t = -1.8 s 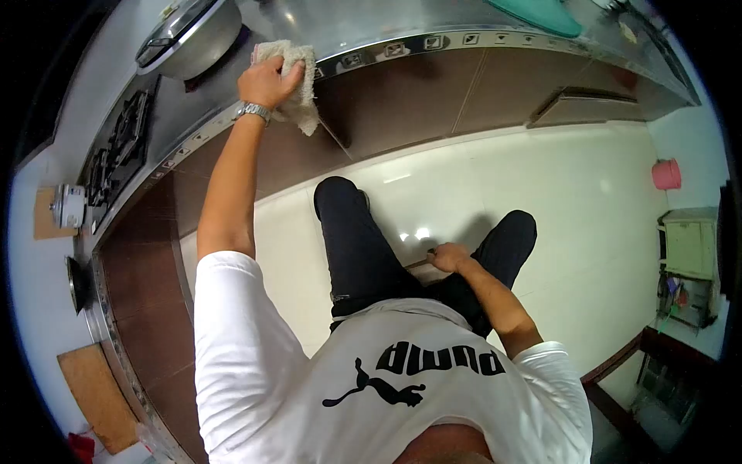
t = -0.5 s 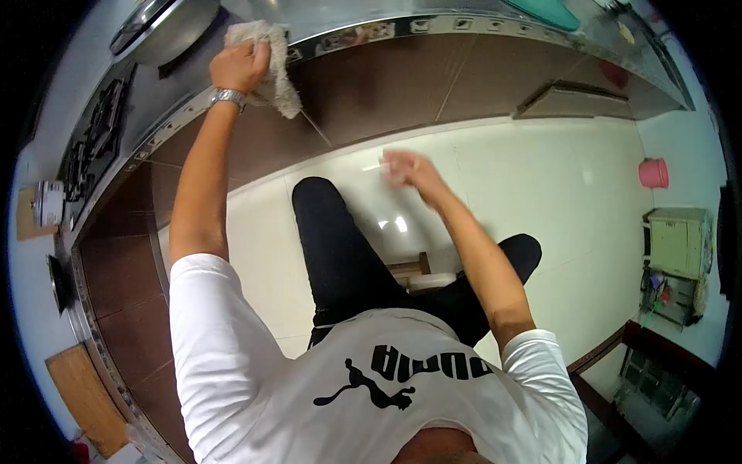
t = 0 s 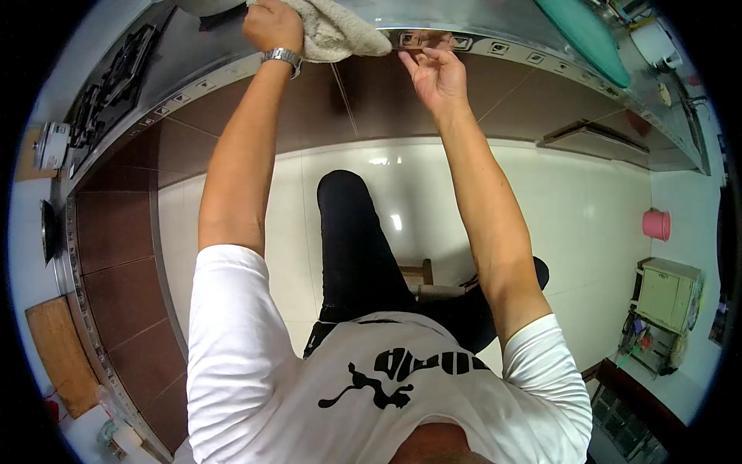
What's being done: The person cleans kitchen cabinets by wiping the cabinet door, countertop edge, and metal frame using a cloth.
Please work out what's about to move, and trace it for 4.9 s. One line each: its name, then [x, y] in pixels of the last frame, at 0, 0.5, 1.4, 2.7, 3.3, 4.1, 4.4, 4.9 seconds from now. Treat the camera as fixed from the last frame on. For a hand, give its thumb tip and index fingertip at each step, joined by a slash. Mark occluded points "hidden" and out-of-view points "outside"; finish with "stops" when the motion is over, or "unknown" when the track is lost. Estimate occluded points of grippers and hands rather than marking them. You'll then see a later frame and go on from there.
brown cabinet door with metal edge: [408, 100] [403, 98] [412, 104] [417, 99] [414, 96] [431, 112] [432, 155] [375, 260]
left hand: outside/[269, 10] outside/[267, 9] outside/[276, 7] outside/[279, 4] outside/[281, 5] outside/[281, 7] outside/[284, 3] outside/[277, 5]
right hand: [426, 48]/[433, 43] [415, 50]/[424, 41] [432, 60]/[425, 51] [433, 52]/[430, 50] [438, 50]/[437, 41] [500, 102]/[490, 89] [474, 168]/[457, 148] [388, 235]/[364, 212]

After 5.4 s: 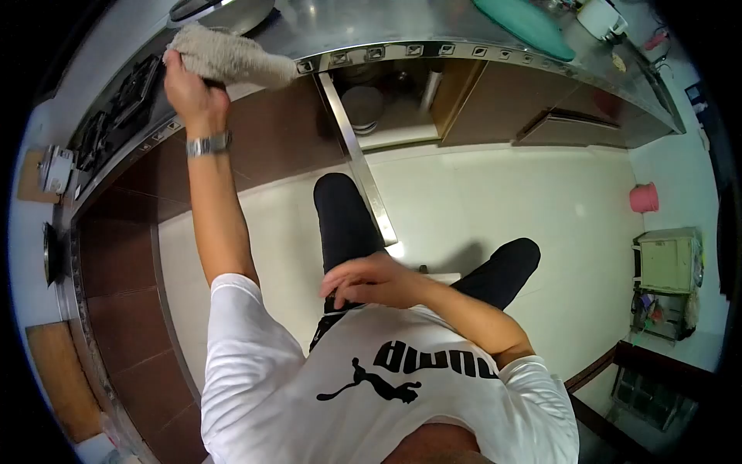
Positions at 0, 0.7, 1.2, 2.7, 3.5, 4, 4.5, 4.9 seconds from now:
beige cloth with red lettering: [230, 58] [369, 210] [398, 168] [345, 147] [331, 106] [331, 105] [332, 112] [334, 126]
left hand: [174, 51]/[196, 33] [359, 165]/[375, 186] [387, 185]/[373, 160] [312, 126]/[302, 146] [309, 92]/[305, 111] [302, 80]/[300, 96] [306, 83]/[305, 102] [314, 95]/[310, 116]
right hand: [347, 288]/[327, 283] [401, 181]/[393, 175] [413, 108]/[403, 118] [371, 113]/[371, 122] [347, 80]/[349, 87] [347, 74]/[354, 81] [348, 77]/[354, 84] [354, 89]/[358, 99]

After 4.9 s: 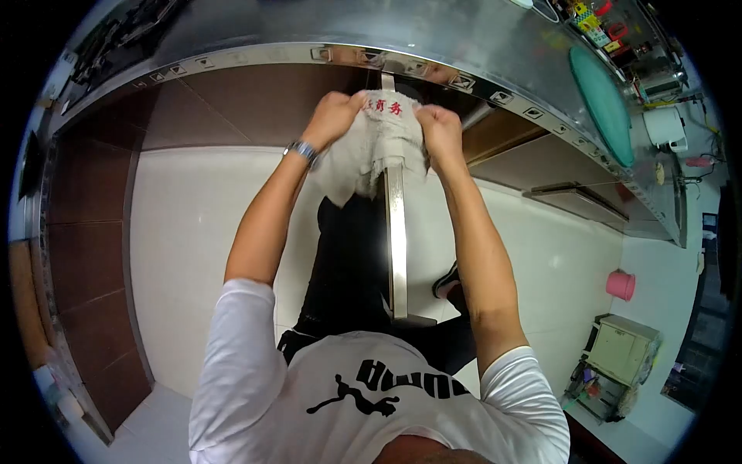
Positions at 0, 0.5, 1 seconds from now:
beige cloth with red lettering: [373, 139] [377, 137] [380, 155]
left hand: [364, 94]/[349, 114] [365, 91]/[353, 110] [354, 131]/[347, 150]
right hand: [414, 107]/[412, 118] [416, 110]/[414, 126] [412, 129]/[410, 140]

